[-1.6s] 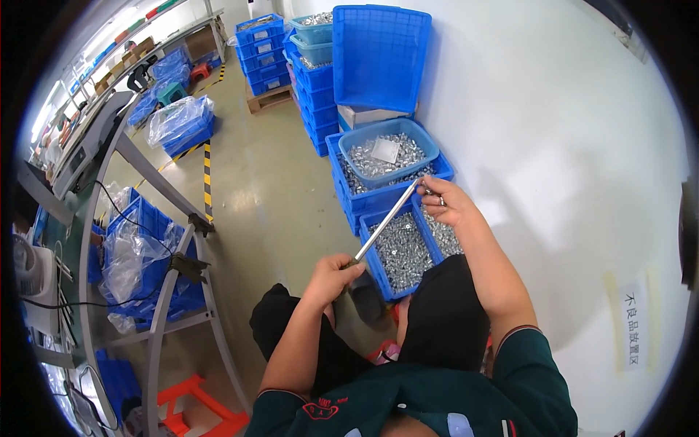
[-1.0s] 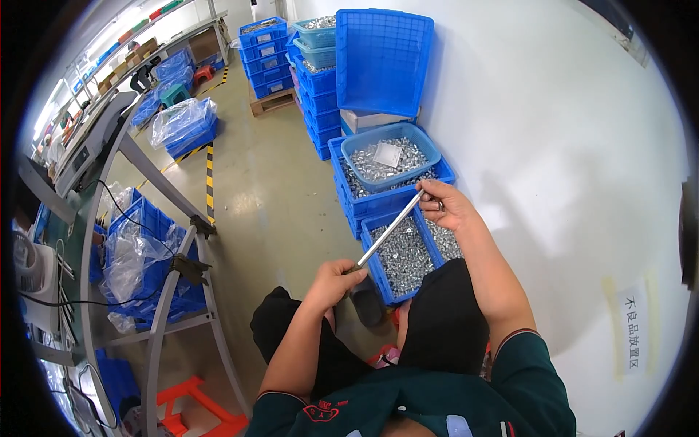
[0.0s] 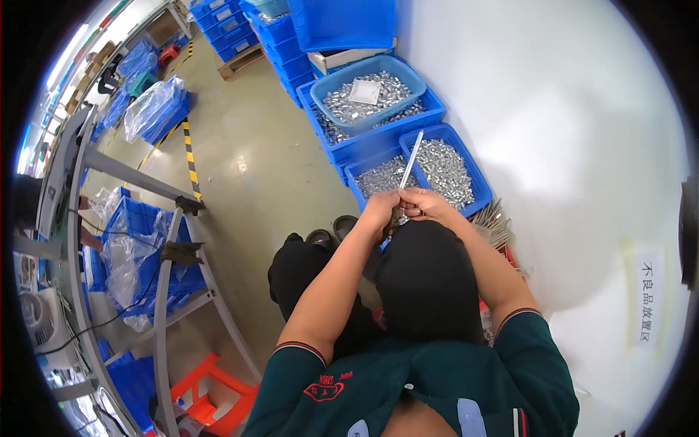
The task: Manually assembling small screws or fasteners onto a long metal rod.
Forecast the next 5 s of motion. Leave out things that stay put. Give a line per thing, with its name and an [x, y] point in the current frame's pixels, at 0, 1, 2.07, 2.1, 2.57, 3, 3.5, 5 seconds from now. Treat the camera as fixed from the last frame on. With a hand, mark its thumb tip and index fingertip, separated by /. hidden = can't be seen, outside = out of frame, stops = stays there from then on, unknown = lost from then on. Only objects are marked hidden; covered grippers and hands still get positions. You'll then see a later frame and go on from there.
long metal rod: [404, 181] [387, 189] [365, 178] [365, 178] [365, 184] [361, 183] [358, 167] [350, 173]
handful of small silver fasteners: [416, 210] [439, 175] [415, 140] [415, 139] [414, 134] [408, 136] hidden hidden
left hand: [399, 195]/[404, 205] [370, 219]/[373, 230] [342, 220]/[350, 232] [342, 221]/[349, 233] [338, 228]/[345, 237] [337, 226]/[344, 236] [344, 208]/[352, 218] [333, 215]/[341, 223]
right hand: [399, 190]/[399, 200] [435, 159]/[432, 164] [404, 113]/[398, 130] [405, 111]/[397, 128] [406, 108]/[399, 124] [395, 108]/[392, 122] [357, 155]/[362, 169] [358, 161]/[362, 165]

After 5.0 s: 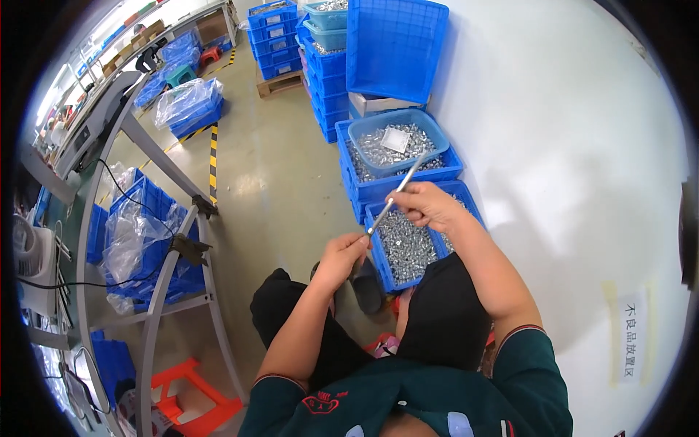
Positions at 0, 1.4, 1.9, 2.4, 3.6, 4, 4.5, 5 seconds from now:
long metal rod: [389, 205] [400, 216] [397, 218] [390, 205] [396, 217] [392, 218] [386, 205] [396, 216]
handful of small silver fasteners: hidden [447, 183] [441, 182] [424, 193] [441, 182] [437, 186] [432, 192] hidden
right hand: [399, 196]/[400, 201] [443, 165]/[437, 165] [437, 168]/[432, 171] [423, 169]/[410, 181] [440, 159]/[435, 173] [425, 166]/[423, 176] [424, 171]/[417, 181] [446, 156]/[435, 167]

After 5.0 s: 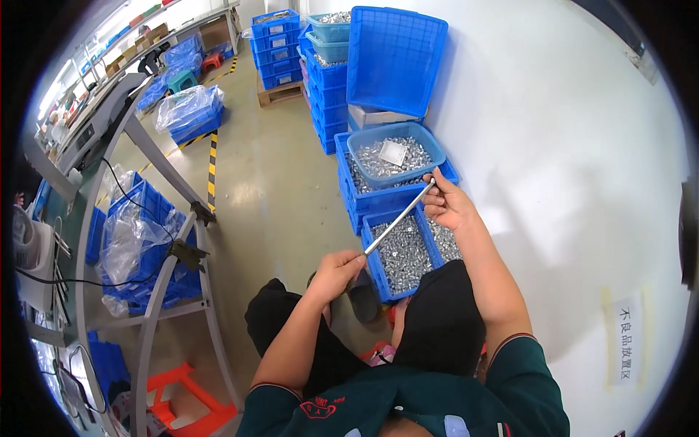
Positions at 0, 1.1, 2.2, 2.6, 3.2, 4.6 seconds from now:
long metal rod: [391, 226] [392, 227] [398, 228] [397, 229] [402, 220] [360, 224]
left hand: [362, 259]/[364, 267] [361, 259]/[362, 268] [365, 262]/[367, 270] [366, 261]/[367, 270] [372, 256]/[376, 266] [339, 255]/[342, 265]
right hand: [440, 168]/[430, 178] [438, 170]/[429, 183] [443, 182]/[441, 159] [440, 183]/[434, 162] [447, 170]/[439, 171] [408, 273]/[411, 266]

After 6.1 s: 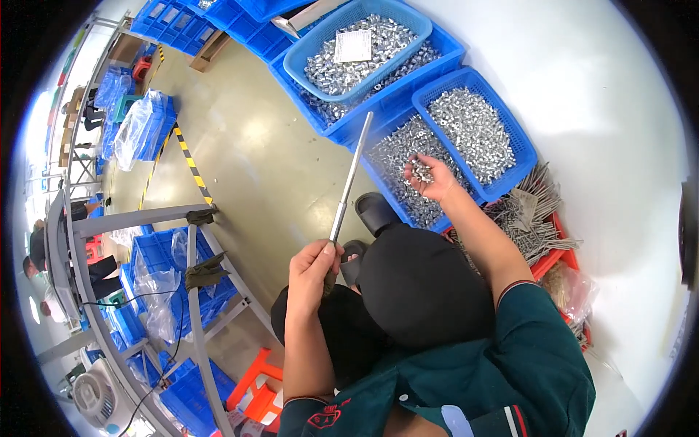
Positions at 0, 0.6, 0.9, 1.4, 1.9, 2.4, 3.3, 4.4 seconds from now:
long metal rod: [347, 188] [342, 199] [343, 202] [364, 216] [375, 213] [363, 203] [368, 201] [369, 200]
handful of small silver fasteners: [421, 172] [424, 173] [426, 170] [441, 151] [448, 157] [438, 180] [442, 144] [438, 154]
left hand: [330, 246]/[341, 253] [328, 254]/[338, 261] [328, 254]/[337, 261] [345, 267]/[354, 271] [351, 260]/[360, 264] [347, 252]/[360, 255] stops
right hand: [420, 155]/[412, 160] [421, 156]/[408, 160] [421, 148]/[411, 154] [428, 129]/[413, 128] [426, 128]/[414, 129] [406, 169]/[396, 167] [426, 119]/[415, 125] [420, 121]/[404, 139]

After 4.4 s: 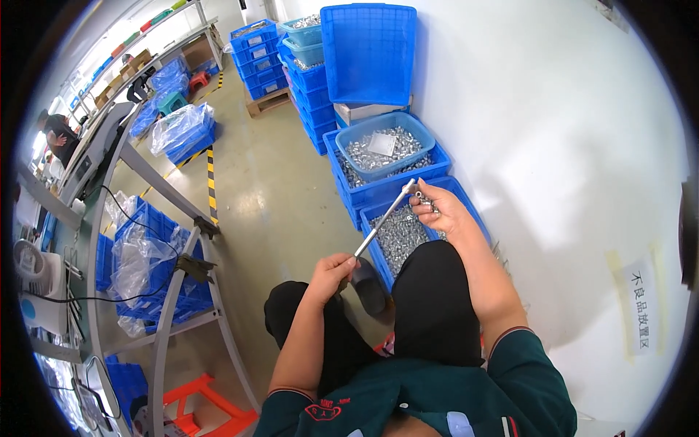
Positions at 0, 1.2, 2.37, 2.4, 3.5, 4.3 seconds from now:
right hand: [420, 181]/[409, 191] [403, 195]/[394, 200] [406, 184]/[400, 192] [402, 188]/[398, 196] [416, 183]/[405, 185] [408, 187]/[405, 193]

